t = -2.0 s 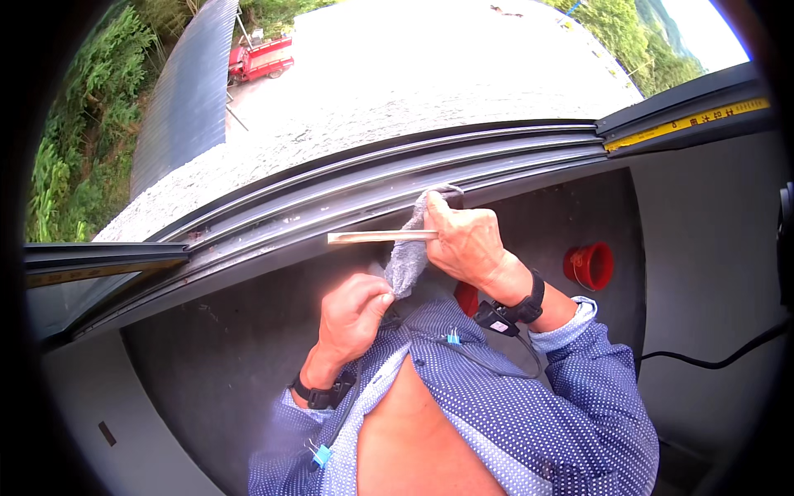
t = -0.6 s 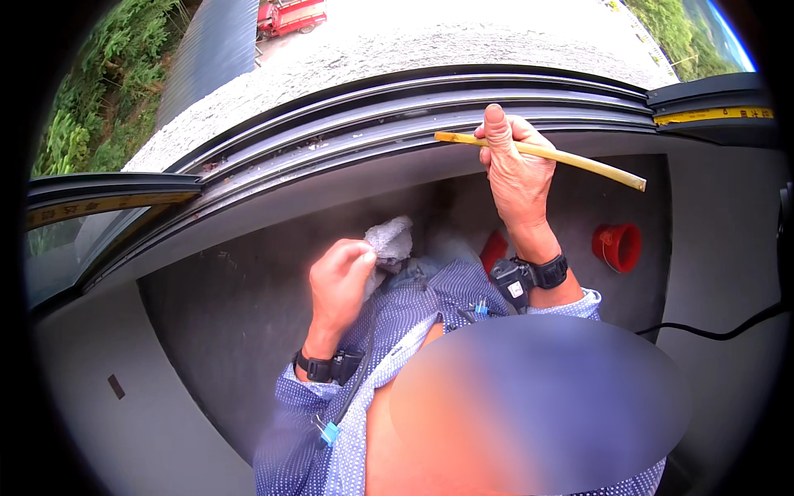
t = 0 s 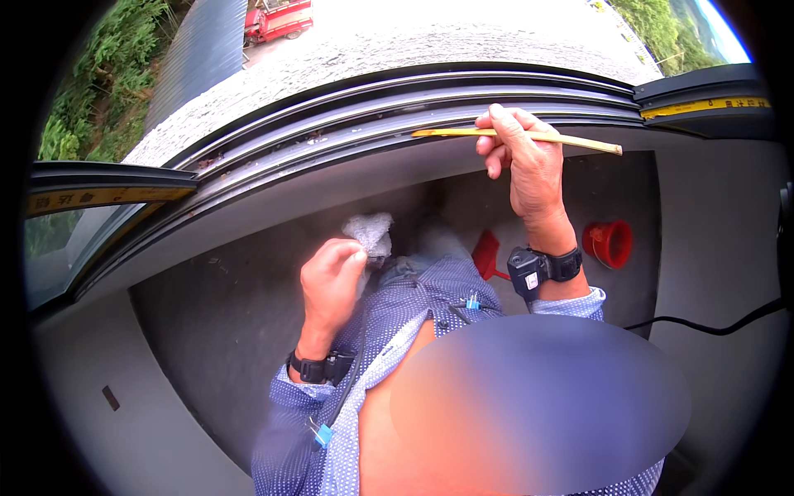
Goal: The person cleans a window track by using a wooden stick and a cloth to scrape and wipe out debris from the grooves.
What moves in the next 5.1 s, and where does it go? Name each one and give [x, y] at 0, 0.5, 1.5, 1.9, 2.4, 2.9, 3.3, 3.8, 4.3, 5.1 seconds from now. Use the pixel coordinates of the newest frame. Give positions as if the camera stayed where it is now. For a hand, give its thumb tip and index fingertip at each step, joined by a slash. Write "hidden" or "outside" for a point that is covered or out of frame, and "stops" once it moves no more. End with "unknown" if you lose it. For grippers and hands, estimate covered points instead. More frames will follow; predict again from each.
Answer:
thin bamboo stick: [517, 134] [463, 155] [442, 146] [411, 154] [476, 199] [430, 231] [531, 196] [537, 143] [538, 140] [294, 213]
grey cloth: [368, 237] [372, 237] [373, 243] [362, 248] [378, 240] [393, 246] [443, 187] [489, 133] [493, 133] [260, 195]
left hand: [362, 254]/[360, 252] [367, 248]/[366, 247] [365, 259]/[364, 255] [356, 259]/[354, 258] [371, 258]/[369, 251] [367, 245]/[371, 239] [371, 216]/[367, 215] [447, 147]/[459, 136] [448, 154]/[468, 136] [240, 205]/[238, 194]
right hand: [493, 109]/[478, 123] [442, 127]/[417, 146] [425, 110]/[390, 141] [373, 127]/[358, 153] [448, 181]/[434, 191] [417, 250]/[411, 233] [506, 179]/[508, 174] [534, 129]/[538, 120] [529, 129]/[534, 124] [289, 196]/[284, 181]

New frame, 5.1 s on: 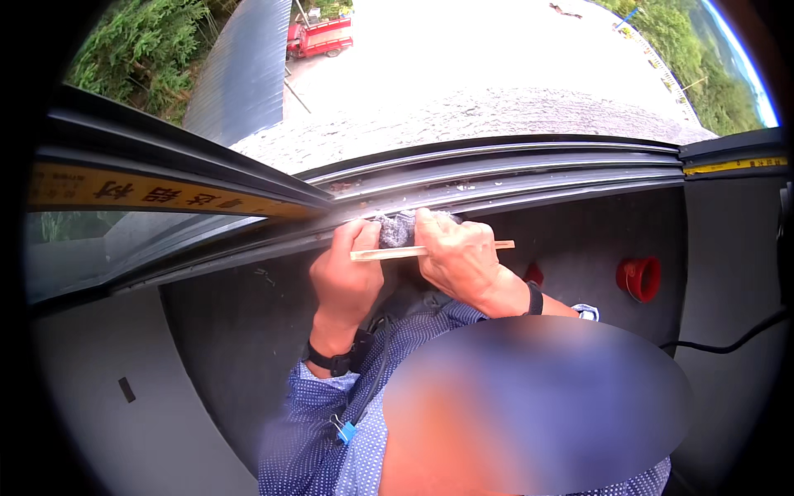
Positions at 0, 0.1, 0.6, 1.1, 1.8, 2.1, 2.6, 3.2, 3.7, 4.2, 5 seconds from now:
thin bamboo stick: [432, 249] [411, 255] [342, 261] [462, 228] [521, 174] [518, 154] [511, 156] stops
grey cloth: [398, 229] [379, 233] [308, 246] [439, 219] [482, 219] [389, 240] [325, 251] [351, 251] [374, 242] [385, 239] [317, 264]
left hand: [375, 236]/[378, 226] [353, 239]/[357, 229] [304, 252]/[301, 240] [429, 236]/[433, 216] [456, 229]/[463, 215] [363, 240]/[362, 229] [303, 248]/[299, 240] [338, 246]/[335, 235] [352, 231]/[349, 223] [371, 235]/[361, 226] [288, 263]/[292, 243]
right hand: [426, 233]/[425, 220] [402, 241]/[402, 226] [332, 262]/[332, 246] [455, 223]/[444, 211] [506, 177]/[498, 172] [510, 160]/[506, 159] stops

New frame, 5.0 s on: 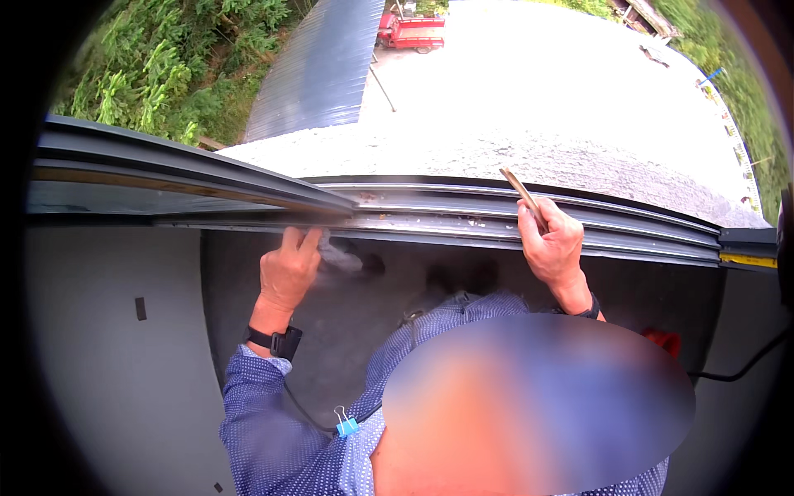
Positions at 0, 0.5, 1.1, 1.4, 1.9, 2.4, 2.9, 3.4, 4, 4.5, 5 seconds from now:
thin bamboo stick: [528, 202] [522, 200] [529, 201] [551, 195] [434, 221] [406, 231] [407, 237] [400, 230] [366, 256] [587, 253] [545, 233]
grey cloth: [335, 254] [294, 249] [324, 258] [284, 256] [342, 285] [358, 295] [348, 296] [354, 302] [357, 302] [384, 291] [392, 291]
left hand: [311, 246]/[318, 230] [279, 242]/[279, 229] [296, 240]/[303, 228] [260, 242]/[260, 232] [325, 279]/[325, 270] [342, 287]/[343, 277] [335, 292]/[336, 284] [340, 294]/[341, 286] [341, 299]/[345, 289] [370, 287]/[375, 281] [378, 293]/[383, 287]
right hand: [523, 208]/[524, 203] [521, 207]/[523, 207] [524, 207]/[526, 205] [541, 199]/[533, 201] [436, 214]/[422, 213] [415, 219]/[400, 223] [416, 225]/[401, 226] [396, 218]/[384, 221] [372, 244]/[357, 250] [620, 251]/[596, 247] [571, 226]/[550, 224]

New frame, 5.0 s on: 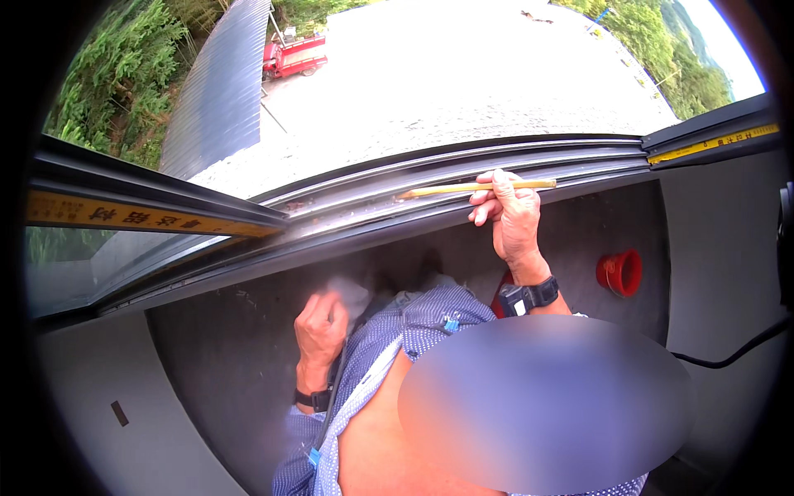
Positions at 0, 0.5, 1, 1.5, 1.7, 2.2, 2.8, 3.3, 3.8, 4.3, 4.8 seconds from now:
thin bamboo stick: [478, 187] [446, 192] [437, 191] [428, 195] [427, 196] [428, 203] [391, 247] [495, 181] [525, 161] [509, 165] [491, 171]
grey cloth: [349, 298] [365, 287] [366, 266] [386, 272] [386, 273] [382, 266] [359, 326] [366, 282] [369, 266] [379, 267] [410, 260]
left hand: [336, 304]/[338, 297] [345, 288]/[345, 273] [342, 250]/[317, 218] [364, 246]/[331, 214] [363, 247]/[332, 215] [356, 261]/[326, 221] [333, 326]/[312, 311] [341, 286]/[328, 259] [341, 251]/[323, 223] [352, 248]/[338, 217] [384, 238]/[370, 206]
right hand: [500, 172]/[480, 178] [467, 178]/[448, 184] [454, 178]/[436, 183] [443, 182]/[423, 188] [441, 183]/[421, 189] [447, 188]/[423, 196] [382, 253]/[370, 252] [518, 163]/[495, 173] [541, 142]/[524, 154] [521, 147]/[503, 160] [500, 155]/[481, 167]

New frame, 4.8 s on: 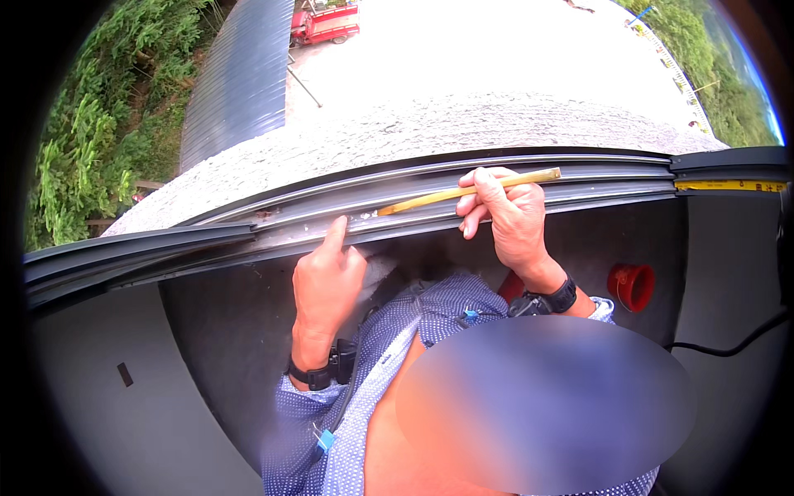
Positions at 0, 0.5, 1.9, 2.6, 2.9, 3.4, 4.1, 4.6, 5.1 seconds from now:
thin bamboo stick: [469, 191] [446, 199] [358, 254] [503, 167] [644, 186] [706, 212] [563, 138] [538, 141] [388, 192]
grey cloth: [376, 275] [383, 276] [331, 330] [421, 310] [568, 244] [689, 195] [587, 174] [582, 166] [582, 166]
left hand: [350, 251]/[340, 216] [365, 252]/[349, 218] [305, 319]/[303, 313] [417, 297]/[423, 277] [587, 135]/[600, 132] [685, 150]/[681, 135] [482, 210]/[485, 171] [293, 234]/[283, 220] [291, 237]/[282, 240]
right hand: [481, 174]/[460, 183] [459, 182]/[439, 193] [349, 252]/[341, 258] [540, 160]/[509, 155] [679, 214]/[658, 188] [717, 240]/[709, 211] [583, 152]/[566, 130] [571, 159]/[538, 137] [393, 192]/[379, 186]

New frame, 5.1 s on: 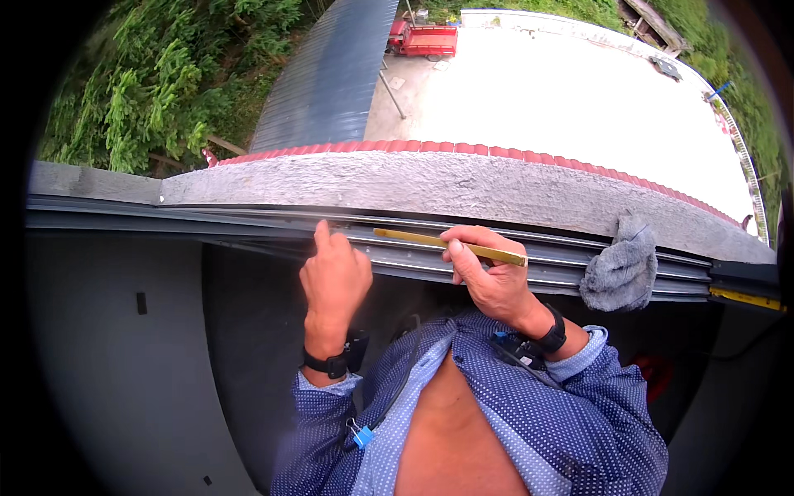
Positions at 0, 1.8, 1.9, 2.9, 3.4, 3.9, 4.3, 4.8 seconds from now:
thin bamboo stick: [449, 244] [397, 243] [398, 243] [412, 222] [468, 162] [436, 219] [425, 239] [400, 254]
left hand: [352, 251]/[343, 251] [358, 252]/[349, 255] [359, 252]/[350, 255] [366, 230]/[356, 223] [387, 174]/[383, 155] [337, 260]/[327, 234] [340, 250]/[325, 226] [340, 252]/[327, 228]
right hand: [453, 246]/[442, 236] [393, 245]/[382, 234] [393, 245]/[383, 234] [411, 224]/[401, 210] [464, 166]/[464, 146] [446, 220]/[431, 212] [422, 243]/[415, 230] [393, 267]/[394, 248]

